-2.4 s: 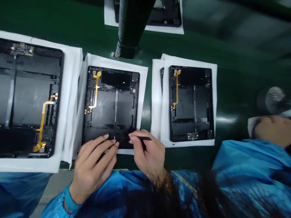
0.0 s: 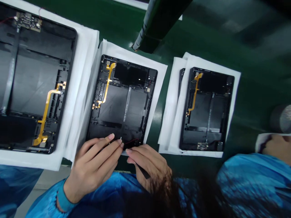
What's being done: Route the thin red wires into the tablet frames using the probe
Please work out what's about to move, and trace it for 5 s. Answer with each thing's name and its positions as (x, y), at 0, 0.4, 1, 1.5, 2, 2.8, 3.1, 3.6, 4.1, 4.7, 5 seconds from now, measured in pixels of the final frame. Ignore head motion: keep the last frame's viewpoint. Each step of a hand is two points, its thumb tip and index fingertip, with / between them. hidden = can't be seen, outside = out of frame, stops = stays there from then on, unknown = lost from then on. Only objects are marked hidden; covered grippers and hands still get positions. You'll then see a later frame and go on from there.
thin black probe: (141, 169) (143, 169) (143, 169) (145, 167) (148, 164) (150, 161) (152, 159) (151, 158) (141, 169) (140, 169) (140, 167)
left hand: (118, 156)/(122, 147) (117, 157)/(122, 148) (118, 156)/(123, 147) (121, 156)/(126, 145) (125, 153)/(129, 143) (123, 153)/(129, 142) (118, 157)/(122, 147) stops
right hand: (131, 159)/(125, 153) (132, 158)/(126, 152) (136, 158)/(127, 152) (136, 155)/(129, 151) (139, 153)/(133, 150) (141, 149)/(134, 147) (140, 148)/(134, 147) (139, 148)/(134, 147) (132, 157)/(125, 154) stops

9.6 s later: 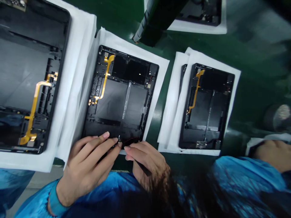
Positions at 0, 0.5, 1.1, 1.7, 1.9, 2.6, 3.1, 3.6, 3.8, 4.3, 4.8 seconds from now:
thin black probe: (142, 167) (147, 153) (148, 148) (151, 149) (152, 146) (157, 146) (164, 146) (162, 146) (162, 146) (161, 155) (161, 153)
left hand: (112, 161)/(119, 148) (111, 160)/(114, 149) (111, 160)/(118, 147) (115, 160)/(122, 147) (113, 157)/(125, 146) (114, 156)/(125, 145) (115, 157)/(123, 144) (115, 152)/(128, 139) (119, 151)/(130, 137) (120, 151)/(112, 135) (121, 147)/(131, 138)
right hand: (128, 157)/(122, 151) (134, 147)/(127, 146) (137, 143)/(128, 145) (139, 142)/(131, 143) (140, 141)/(132, 142) (143, 140)/(136, 140) (148, 139)/(143, 138) (148, 140)/(143, 140) (149, 140)/(145, 139) (147, 146)/(144, 144) (146, 146)/(143, 140)

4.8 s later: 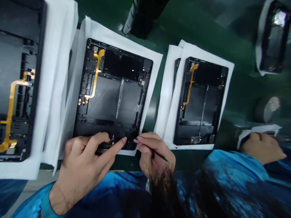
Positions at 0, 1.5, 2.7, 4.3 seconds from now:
thin black probe: (155, 152) (143, 164) (145, 157) (153, 151)
thin red wires: (127, 141) (123, 144) (120, 144) (123, 142)
left hand: (113, 148)/(124, 138) (108, 150)/(117, 142) (104, 151)/(112, 145) (107, 154)/(120, 140)
right hand: (140, 146)/(136, 140) (131, 151)/(125, 146) (131, 149)/(125, 146) (138, 143)/(133, 141)

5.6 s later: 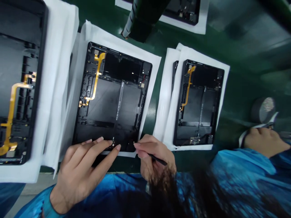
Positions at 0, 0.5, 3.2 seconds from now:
thin black probe: (155, 158) (138, 174) (134, 177)
left hand: (117, 193)/(95, 172) (106, 164)/(109, 147) (112, 157)/(113, 147)
right hand: (138, 151)/(132, 148) (122, 159)/(115, 154) (121, 160)/(115, 154)

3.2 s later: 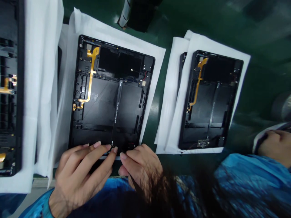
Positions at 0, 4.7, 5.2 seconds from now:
black tablet frame with white foam sheet: (6, 82) (121, 137) (118, 122)
right hand: (121, 164)/(115, 158) (80, 65)/(73, 68) unknown

